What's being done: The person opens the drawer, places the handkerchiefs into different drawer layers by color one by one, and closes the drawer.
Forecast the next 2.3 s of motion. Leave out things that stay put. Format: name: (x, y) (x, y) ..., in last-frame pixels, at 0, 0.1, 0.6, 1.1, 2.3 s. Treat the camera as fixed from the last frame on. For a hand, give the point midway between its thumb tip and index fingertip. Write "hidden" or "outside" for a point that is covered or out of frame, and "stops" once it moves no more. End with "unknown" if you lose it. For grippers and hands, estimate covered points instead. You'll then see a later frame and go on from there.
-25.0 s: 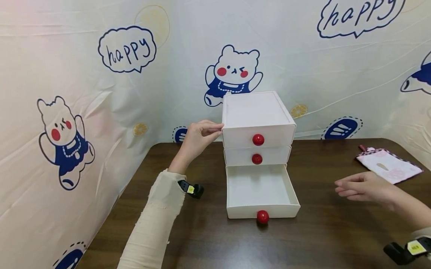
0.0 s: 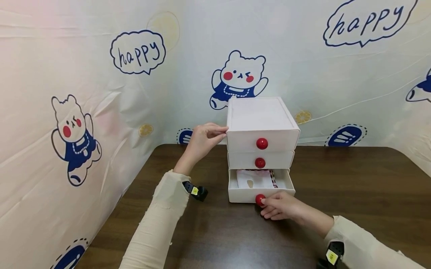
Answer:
white plastic drawer with red knob: (261, 192) (260, 191) (259, 183) (259, 179) hidden
right hand: (255, 206) (255, 204) (255, 195) (254, 190) unknown

